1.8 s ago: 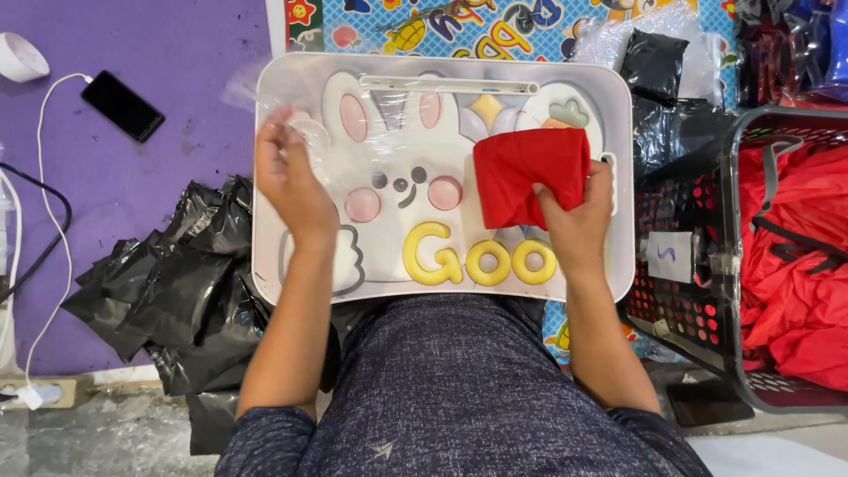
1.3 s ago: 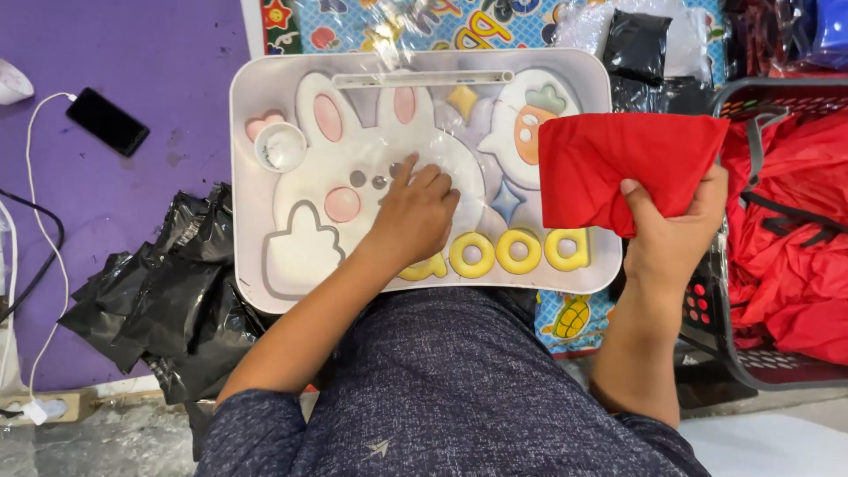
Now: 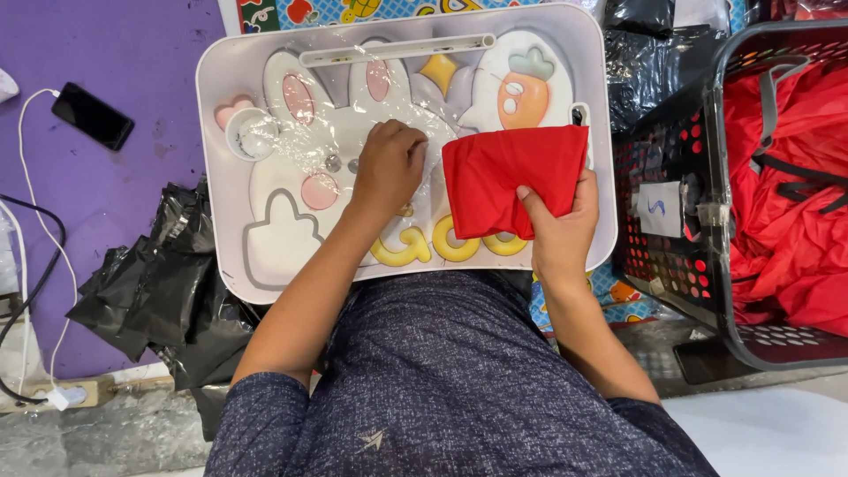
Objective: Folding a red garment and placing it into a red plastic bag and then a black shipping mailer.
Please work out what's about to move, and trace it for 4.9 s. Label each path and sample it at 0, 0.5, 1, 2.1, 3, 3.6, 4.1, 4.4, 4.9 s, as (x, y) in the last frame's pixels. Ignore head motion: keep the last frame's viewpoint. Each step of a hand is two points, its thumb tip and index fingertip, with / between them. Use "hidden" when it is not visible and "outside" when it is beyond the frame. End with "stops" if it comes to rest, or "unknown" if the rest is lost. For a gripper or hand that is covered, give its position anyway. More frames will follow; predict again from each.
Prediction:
folded red garment: (513, 182) (475, 193) (466, 184) (452, 172) (438, 154) (451, 134) (438, 135) (452, 128) (449, 122)
clear plastic bag: (360, 126) (379, 125) (387, 119) (416, 120) (401, 82) (423, 75) (413, 79) (433, 76) (448, 103)
left hand: (421, 143)/(423, 139) (439, 135)/(446, 126) (454, 124)/(456, 124) (409, 166)/(342, 149) (420, 153)/(385, 104) (454, 198)/(430, 142) (423, 152)/(402, 112) (445, 163)/(417, 116) (423, 171)/(411, 124)
right hand: (518, 186)/(556, 164) (481, 198)/(517, 158) (480, 178)/(498, 137) (479, 167)/(516, 145) (462, 178)/(494, 137) (475, 157)/(493, 128) (452, 176)/(480, 134) (480, 167)/(498, 135) (483, 167)/(501, 137)

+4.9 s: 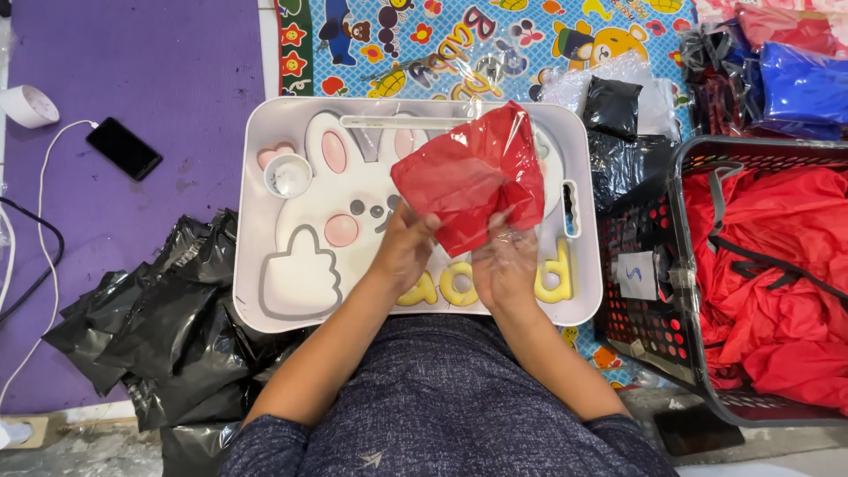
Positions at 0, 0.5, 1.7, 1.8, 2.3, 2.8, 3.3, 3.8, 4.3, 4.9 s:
folded red garment: (472, 176) (471, 169) (423, 223) (416, 215) (421, 219) (406, 180) (440, 216) (429, 241) stops
clear plastic bag: (472, 162) (481, 186) (450, 238) (451, 232) (468, 222) (416, 190) (452, 191) (422, 209) stops
left hand: (451, 211)/(439, 175) (452, 215)/(443, 184) (419, 210)/(415, 186) (414, 203)/(409, 180) (416, 208)/(415, 180) (382, 177)/(375, 165) (368, 213)/(370, 181) (381, 208)/(383, 213) (424, 241)/(420, 203) (432, 258)/(424, 211)
right hand: (495, 216)/(511, 193) (489, 211)/(502, 194) (453, 256)/(460, 213) (458, 260)/(461, 203) (499, 245)/(479, 215) (614, 186)/(614, 174) (462, 232)/(474, 199) (471, 242)/(488, 207) (435, 266)/(435, 222) (435, 275)/(434, 223)

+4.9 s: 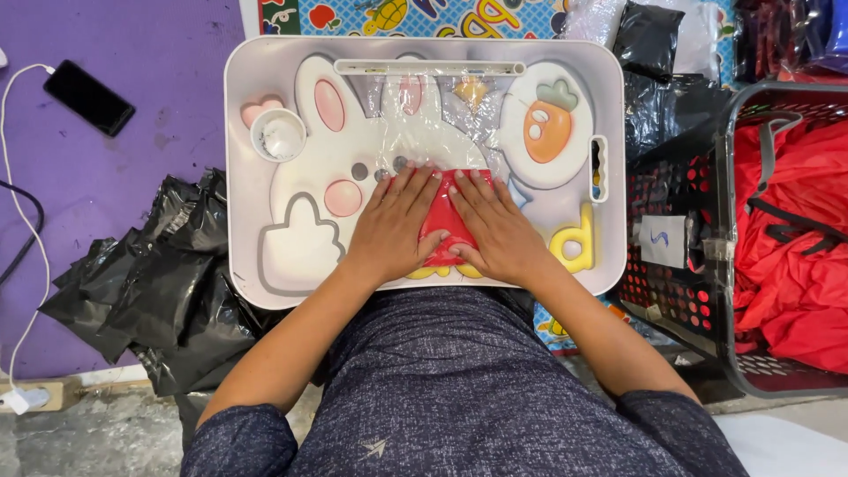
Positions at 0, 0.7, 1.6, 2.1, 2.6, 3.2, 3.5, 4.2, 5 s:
folded red garment: (444, 217) (444, 217) (456, 211) (454, 147) (446, 143) (464, 139) (460, 139) (458, 144) (424, 176)
clear plastic bag: (440, 172) (440, 172) (453, 176) (454, 147) (446, 143) (464, 139) (460, 139) (458, 144) (424, 176)
left hand: (448, 233)/(437, 178) (448, 234)/(439, 181) (409, 225)/(422, 197) (410, 172)/(402, 149) (403, 143)/(390, 127) (427, 132)/(415, 102) (476, 146)/(461, 98) (463, 156)/(456, 108) (426, 188)/(429, 143)
right hand: (450, 250)/(449, 192) (451, 267)/(449, 199) (497, 247)/(472, 194) (489, 170)/(498, 151) (490, 146)/(502, 135) (519, 128)/(528, 117) (476, 128)/(479, 82) (467, 139)/(476, 100) (431, 177)/(445, 134)

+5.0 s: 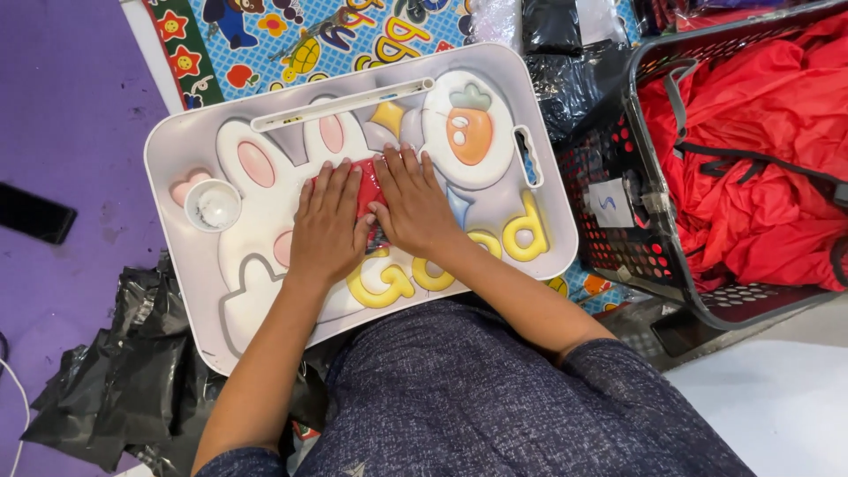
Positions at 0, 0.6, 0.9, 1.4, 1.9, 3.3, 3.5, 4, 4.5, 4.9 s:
folded red garment: (367, 201) (375, 203) (375, 203) (375, 203) (375, 203) (375, 203) (375, 203) (379, 201) (397, 216) (426, 227)
clear plastic bag: (367, 201) (375, 203) (375, 203) (375, 203) (375, 203) (375, 203) (375, 203) (379, 201) (397, 216) (426, 227)
black shipping mailer: hidden hidden hidden hidden hidden (321, 26) (277, 102) (226, 175) (238, 185) (243, 179)
left hand: (369, 214)/(360, 170) (366, 216)/(363, 173) (365, 214)/(360, 171) (378, 207)/(363, 171) (374, 195)/(361, 156) (339, 163)/(231, 101) (271, 193)/(241, 143) (233, 225)/(201, 215) (236, 250)/(210, 229) (221, 234)/(205, 230)
right hand: (372, 202)/(375, 158) (368, 203)/(363, 154) (373, 206)/(370, 160) (517, 75)/(520, 52) (544, 104)/(555, 106) (347, 78)/(343, 75) (294, 161)/(288, 144) (380, 191)/(365, 146) (403, 226)/(397, 176) (430, 226)/(434, 203)

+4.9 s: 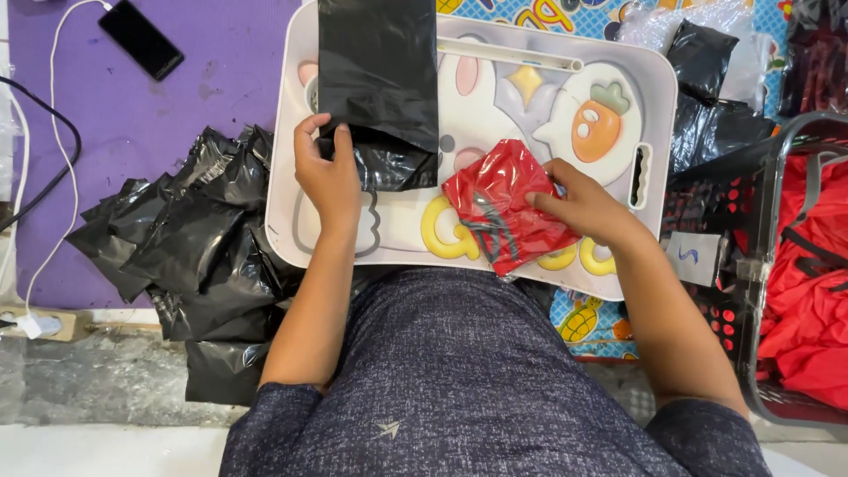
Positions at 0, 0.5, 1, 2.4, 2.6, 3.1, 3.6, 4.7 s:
folded red garment: (509, 207) (501, 236) (480, 187) (488, 165) (486, 159) (481, 150) (478, 139) (472, 141)
clear plastic bag: (509, 207) (501, 238) (480, 187) (488, 165) (486, 159) (481, 150) (478, 139) (472, 141)
black shipping mailer: (379, 86) (406, 89) (410, 87) (402, 88) (402, 85) (395, 83) (400, 80) (388, 99)
left hand: (337, 130)/(325, 119) (383, 134)/(368, 139) (427, 168)/(419, 159) (438, 176)/(418, 169) (432, 173)/(414, 165) (423, 170)/(415, 155) (433, 167)/(420, 152) (445, 141)/(438, 133)
right hand: (527, 204)/(534, 186) (535, 215)/(533, 204) (513, 175)/(511, 179) (472, 188)/(525, 155) (468, 179)/(522, 152) (457, 171)/(514, 143) (456, 152)/(509, 135) (474, 144)/(495, 139)

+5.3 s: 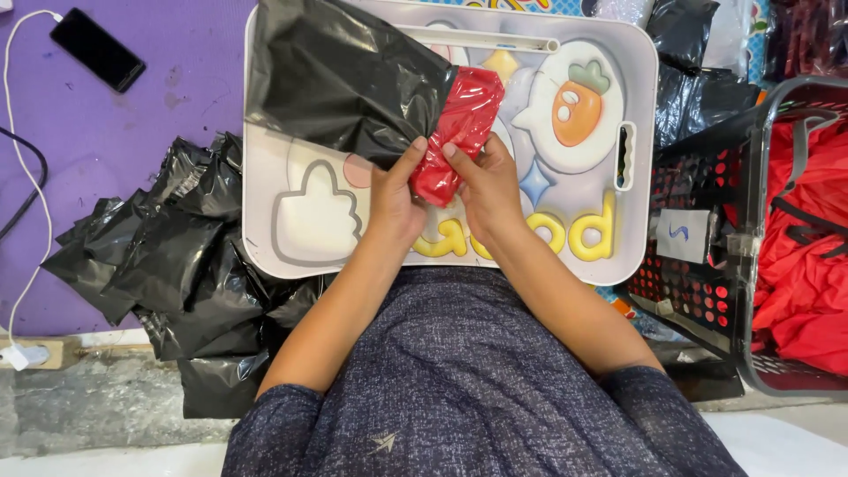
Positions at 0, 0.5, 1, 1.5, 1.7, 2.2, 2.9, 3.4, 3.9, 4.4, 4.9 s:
folded red garment: (447, 130) (452, 128) (461, 123) (485, 116) (479, 133) (464, 148) (468, 160) (470, 178) (460, 168) (466, 137) (486, 125)
clear plastic bag: (447, 130) (452, 128) (461, 123) (485, 116) (479, 133) (464, 148) (468, 160) (470, 178) (460, 168) (466, 137) (486, 125)
black shipping mailer: (351, 80) (364, 82) (381, 76) (388, 86) (368, 115) (355, 124) (376, 154) (376, 161) (356, 128) (384, 52) (402, 54)
left hand: (429, 135)/(415, 124) (431, 138)/(424, 125) (434, 135)/(425, 130) (454, 172)/(454, 193) (444, 135)/(432, 98) (481, 104)/(469, 104) (455, 116)/(461, 114) (463, 124)/(462, 129) (474, 109)/(468, 116) (445, 121)/(427, 108) (454, 131)/(434, 113)
right hand: (446, 142)/(459, 126) (438, 149)/(458, 129) (443, 144)/(466, 129) (467, 140)/(490, 117) (463, 161)/(479, 130) (467, 179)/(475, 160) (474, 156)/(503, 120) (472, 161)/(478, 159) (466, 150)/(468, 142) (491, 119)/(501, 102) (470, 128)/(511, 103)

